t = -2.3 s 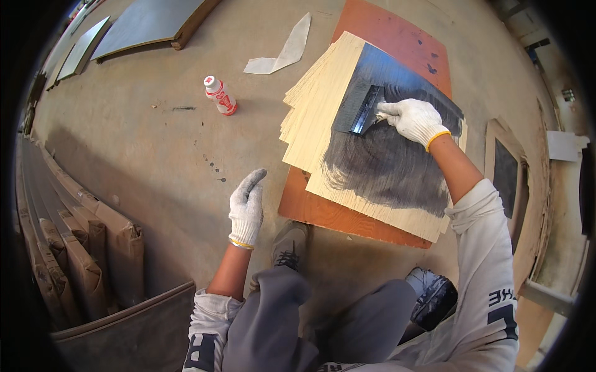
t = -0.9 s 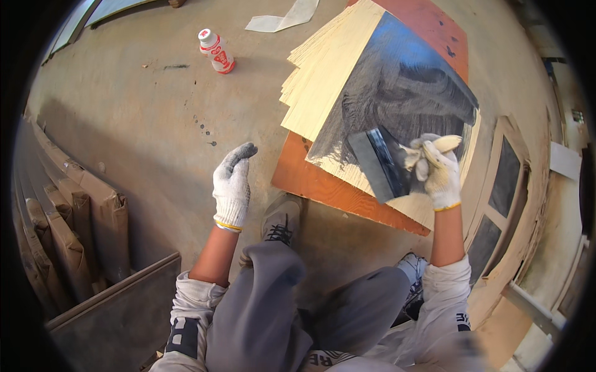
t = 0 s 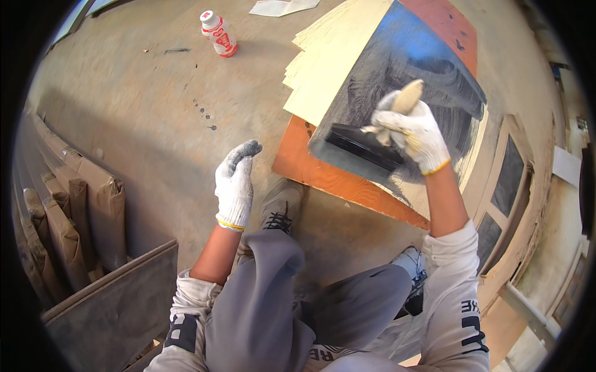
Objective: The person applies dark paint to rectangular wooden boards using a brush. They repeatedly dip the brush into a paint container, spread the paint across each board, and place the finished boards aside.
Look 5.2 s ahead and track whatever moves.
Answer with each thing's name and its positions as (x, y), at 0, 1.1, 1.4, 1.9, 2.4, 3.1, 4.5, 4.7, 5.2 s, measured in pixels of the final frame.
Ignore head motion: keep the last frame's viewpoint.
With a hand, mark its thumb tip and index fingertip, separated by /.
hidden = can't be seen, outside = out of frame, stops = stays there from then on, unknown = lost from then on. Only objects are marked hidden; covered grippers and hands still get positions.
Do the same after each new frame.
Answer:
wide paint brush with wooden handle: (374, 142) (419, 173) (433, 191) (438, 197) (440, 200) (420, 160) (439, 189) (449, 185) (441, 192)
left hand: (249, 159)/(255, 143) (253, 154)/(260, 141) (248, 148)/(254, 134) (251, 141)/(259, 125) (266, 132)/(274, 114) (419, 144)/(457, 147) (433, 181)/(440, 179) (443, 179)/(448, 176) (435, 185)/(440, 184)
right hand: (383, 116)/(384, 111) (431, 152)/(431, 147) (450, 175)/(451, 170) (455, 183)/(454, 177) (454, 183)/(453, 178) (426, 132)/(426, 123) (383, 282)/(382, 266) (376, 284)/(377, 268) (393, 293)/(402, 282)

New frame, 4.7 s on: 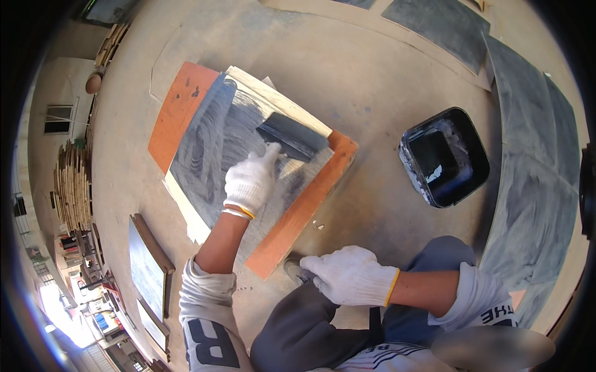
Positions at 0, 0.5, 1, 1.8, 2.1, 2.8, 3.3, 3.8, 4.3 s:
wide paint brush with wooden handle: (285, 143) (293, 153) (265, 126) (224, 86) (222, 85) (239, 106) (227, 105) (231, 114) (276, 145)
left hand: (271, 162)/(276, 146) (276, 173)/(283, 157) (244, 141)/(255, 128) (211, 94)/(216, 88) (208, 94)/(214, 87) (221, 115)/(228, 107) (214, 116)/(218, 107) (221, 127)/(225, 118) (252, 160)/(265, 146)
right hand: (321, 280)/(315, 268) (352, 262)/(349, 245) (374, 284)/(365, 245) (370, 256)/(367, 223) (370, 255)/(368, 224) (412, 261)/(418, 227) (414, 276)/(419, 241) (411, 293)/(417, 256) (405, 308)/(408, 275)

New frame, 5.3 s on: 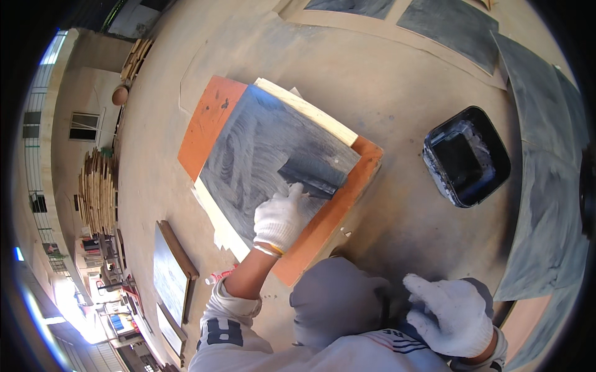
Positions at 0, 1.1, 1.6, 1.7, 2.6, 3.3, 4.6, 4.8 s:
wide paint brush with wooden handle: (307, 183) (293, 175) (245, 203) (241, 221) (236, 265) (204, 237) (490, 339) (497, 330)
thin wooden board painted dark grey: (272, 167) (272, 167) (272, 167) (272, 167) (275, 188) (292, 147) (448, 371) (453, 364)
left hand: (295, 204)/(295, 187) (287, 195)/(287, 182) (246, 221)/(244, 214) (241, 239)/(238, 229) (260, 275)/(257, 268) (235, 250)/(228, 234) (483, 333)/(483, 329) (493, 323)/(492, 318)
right hand: (418, 313)/(413, 279) (424, 293)/(419, 257) (424, 275)/(415, 240) (417, 255)/(404, 225) (364, 196)/(379, 175) (403, 124)/(387, 134) outside/(370, 369) (380, 367)/(384, 355)

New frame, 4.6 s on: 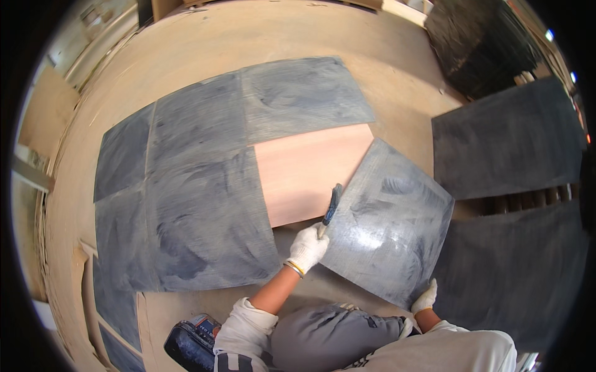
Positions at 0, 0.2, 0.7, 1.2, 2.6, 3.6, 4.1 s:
wide paint brush with wooden handle: (332, 208) (320, 203) (271, 229) (303, 261) (261, 291) (185, 323) (195, 345)
thin wooden board painted dark grey: (389, 223) (380, 222) (344, 210) (316, 214) (335, 191) (301, 204) (301, 204)
left hand: (325, 236)/(324, 230) (312, 225)/(310, 222) (282, 250)/(283, 243) (297, 285)/(291, 271) (282, 300)/(277, 288) (219, 333)/(210, 325) outside/(246, 371)
right hand: (436, 277)/(426, 275) (416, 280)/(405, 277) (365, 274)/(348, 275) (348, 258)/(331, 258) (363, 242)/(357, 246) (228, 335)/(206, 320) (192, 339)/(190, 336)

